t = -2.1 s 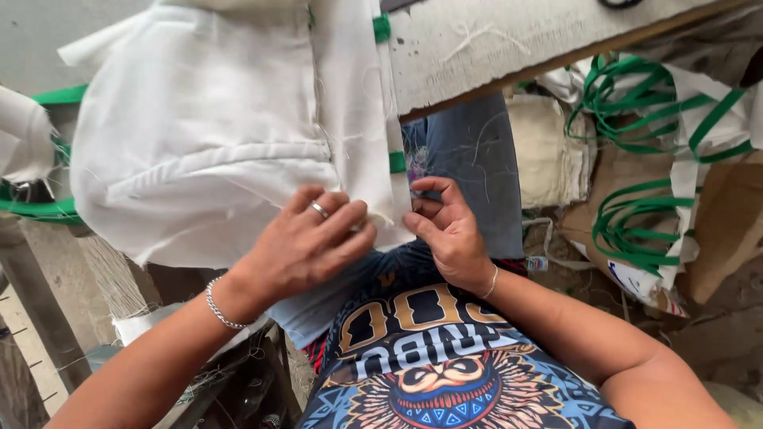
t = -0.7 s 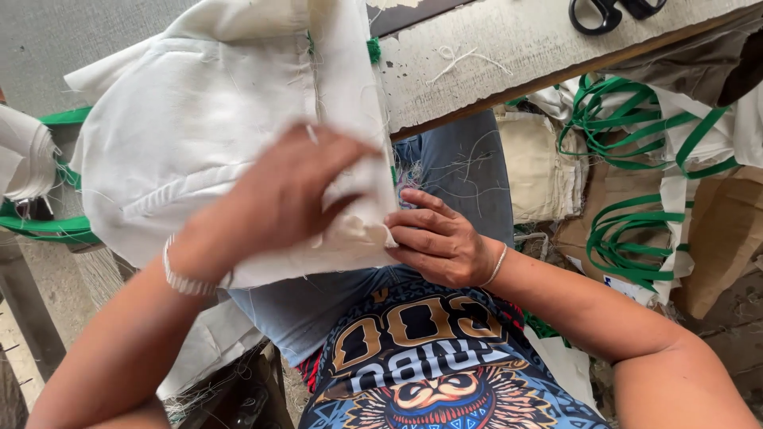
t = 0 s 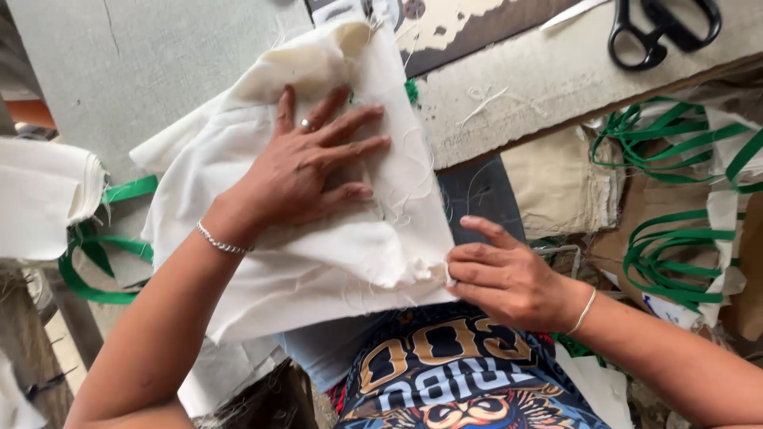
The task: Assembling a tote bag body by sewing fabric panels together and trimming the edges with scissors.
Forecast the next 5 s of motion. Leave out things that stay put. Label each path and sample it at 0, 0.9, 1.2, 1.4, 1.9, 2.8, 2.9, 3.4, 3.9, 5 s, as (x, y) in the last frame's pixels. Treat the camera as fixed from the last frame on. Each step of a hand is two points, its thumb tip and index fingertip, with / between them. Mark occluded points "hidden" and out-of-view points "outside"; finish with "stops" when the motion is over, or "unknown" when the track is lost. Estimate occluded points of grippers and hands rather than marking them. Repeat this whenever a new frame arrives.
white tote bag with green handles: (292, 197) (247, 123) (249, 131) (253, 132) (259, 136) (257, 145) (253, 145) (250, 149) (244, 134) (238, 100)
left hand: (372, 189)/(389, 136) (378, 200)/(396, 193) (390, 224)/(378, 188) (377, 191)/(376, 196) (391, 216)/(397, 219) (406, 213)/(413, 210) (407, 218)/(411, 215) (408, 216)/(416, 210) (388, 242)/(393, 174) (376, 194)/(367, 107)
right hand: (444, 285)/(451, 287) (428, 189)/(424, 186) (426, 191)/(418, 187) (427, 193)/(421, 189) (435, 200)/(422, 192) (418, 198)/(422, 201) (418, 196)/(420, 199) (419, 202)/(416, 204) (420, 197)/(415, 199) (420, 181)/(414, 184)

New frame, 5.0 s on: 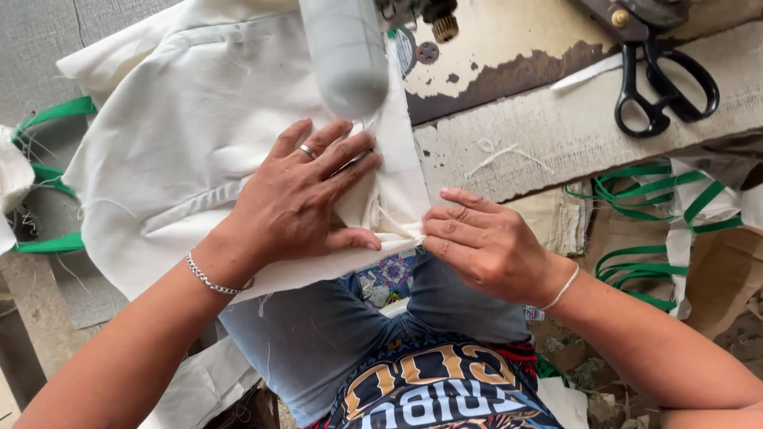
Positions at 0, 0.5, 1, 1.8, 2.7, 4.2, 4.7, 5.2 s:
white tote bag with green handles: (238, 143) (189, 54) (202, 85) (210, 87) (185, 69) (177, 62) (188, 66) (309, 195)
left hand: (381, 247)/(375, 154) (346, 114)/(340, 86) (381, 138)/(384, 132) (395, 152)/(387, 150) (380, 88)/(366, 97) (380, 74)/(364, 85) (349, 76)/(353, 58) (235, 192)/(172, 141)
right hand: (432, 242)/(423, 241) (402, 130)/(397, 141) (408, 168)/(410, 147) (412, 177)/(408, 147) (403, 135)/(395, 77) outside (400, 284)/(397, 279) (427, 264)/(390, 243)

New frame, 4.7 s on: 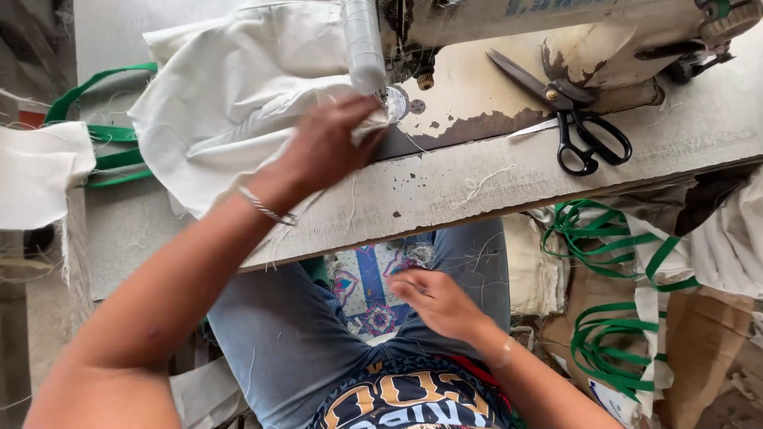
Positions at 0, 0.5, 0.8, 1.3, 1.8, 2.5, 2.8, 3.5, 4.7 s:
white tote bag with green handles: (256, 101) (326, 205) (347, 220) (308, 226) (324, 239) (328, 231) (321, 227) (324, 223) (314, 230)
black-handled tailor scissors: (563, 107) (563, 107) (563, 107) (563, 107) (565, 103) (422, 223) (394, 188) (371, 147) (538, 117)
left hand: (367, 118)/(371, 108) (271, 194)/(230, 153) (245, 215)/(250, 240) (225, 181)/(220, 154) (364, 115)/(355, 112) (352, 111)/(351, 104) (351, 111)/(353, 101) (354, 103)/(351, 97) (360, 127)/(355, 120)
right hand: (394, 285)/(391, 287) (417, 269)/(386, 258) (456, 243)/(448, 246) (409, 269)/(405, 269) (576, 158)/(588, 120) (446, 264)/(433, 224) (405, 200)/(403, 187) (361, 162)/(375, 158) (409, 265)/(412, 254)

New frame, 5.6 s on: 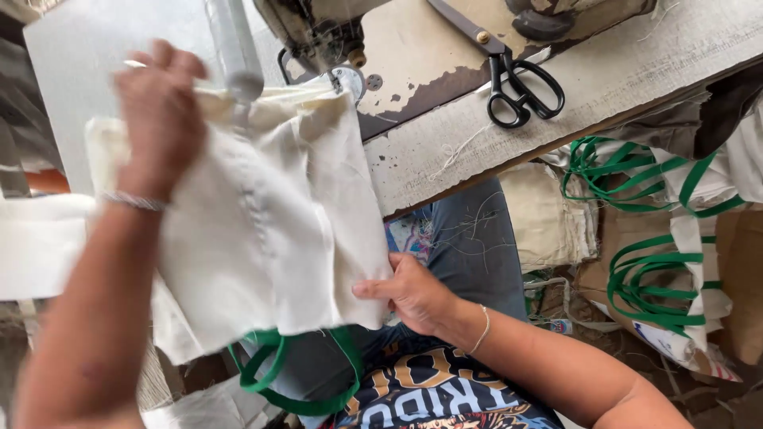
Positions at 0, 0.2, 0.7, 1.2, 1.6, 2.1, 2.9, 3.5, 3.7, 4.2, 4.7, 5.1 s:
white tote bag with green handles: (262, 214) (275, 231) (270, 243) (277, 239) (261, 261) (243, 229) (242, 207) (224, 157) (233, 167) (230, 171) (224, 149) (209, 120)
left hand: (210, 116)/(213, 86) (336, 149)/(333, 121) (338, 213)/(336, 153) (397, 315)/(393, 317) (393, 325)/(391, 331) (357, 223)/(350, 168) (329, 231)/(335, 192) (322, 158)/(317, 135) (376, 219)/(371, 203) (367, 207)/(367, 206) (350, 184)/(354, 180) (328, 116)/(331, 114)
right hand: (357, 288)/(351, 261) (366, 253)/(361, 256) (380, 287)/(385, 275) (413, 305)/(413, 316) (415, 308)/(407, 297) (414, 320)/(408, 314) (417, 295)/(410, 289) (368, 195)/(368, 199) (382, 202)/(366, 199) (371, 201)/(374, 202) (359, 174)/(360, 178) (346, 117)/(349, 119)

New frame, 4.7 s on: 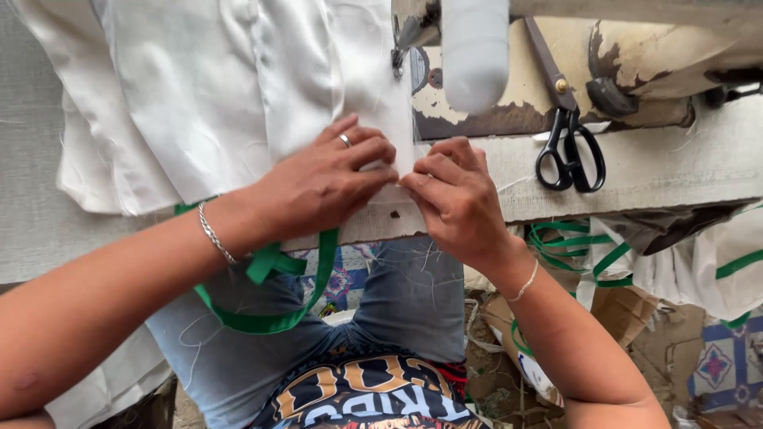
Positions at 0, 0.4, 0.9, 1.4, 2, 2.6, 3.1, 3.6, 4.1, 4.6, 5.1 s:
white tote bag with green handles: (238, 77) (222, 27) (228, 7) outside outside outside (129, 71) (133, 96) (169, 113) (203, 127) (128, 135)
black-handled tailor scissors: (565, 110) (565, 110) (565, 110) (565, 110) (565, 110) (564, 104) (448, 279) (413, 243) (535, 218) (566, 132) (566, 132)
left hand: (381, 184)/(386, 181) (381, 93)/(388, 93) (394, 76)/(387, 92) (378, 72)/(375, 87) (381, 56)/(386, 59) outside (296, 208)/(316, 163) (215, 259)/(197, 220) (233, 292)/(221, 267) (160, 272)/(122, 241) outside
right hand: (404, 180)/(402, 185) (402, 104)/(402, 107) (659, 105)/(752, 73) (650, 109)/(720, 91) (654, 113)/(743, 93) (552, 177)/(566, 141) (481, 332)/(457, 272) (426, 277)/(420, 244) (521, 246)/(541, 219) (394, 194)/(393, 151) (359, 183)/(366, 158)

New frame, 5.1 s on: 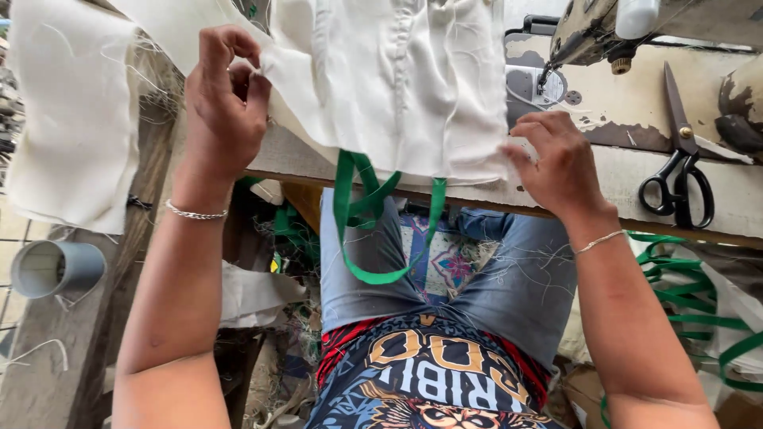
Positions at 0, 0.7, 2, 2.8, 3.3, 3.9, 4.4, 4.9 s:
white tote bag with green handles: (387, 83) (374, 99) (377, 90) (375, 169) (367, 181) (398, 207) (324, 216) outside
left hand: (259, 75)/(256, 60) (224, 131)/(260, 100) (245, 120)/(233, 116) (270, 237)/(267, 206) (339, 72)/(342, 60) (285, 88)/(270, 94) (166, 44)/(164, 59) outside
right hand: (502, 150)/(510, 136) (508, 154)/(498, 152) (532, 164)/(529, 161) (478, 262)/(479, 259) (457, 100)/(455, 93) (576, 149)/(581, 145) (507, 211)/(505, 198) (381, 81)/(381, 118)

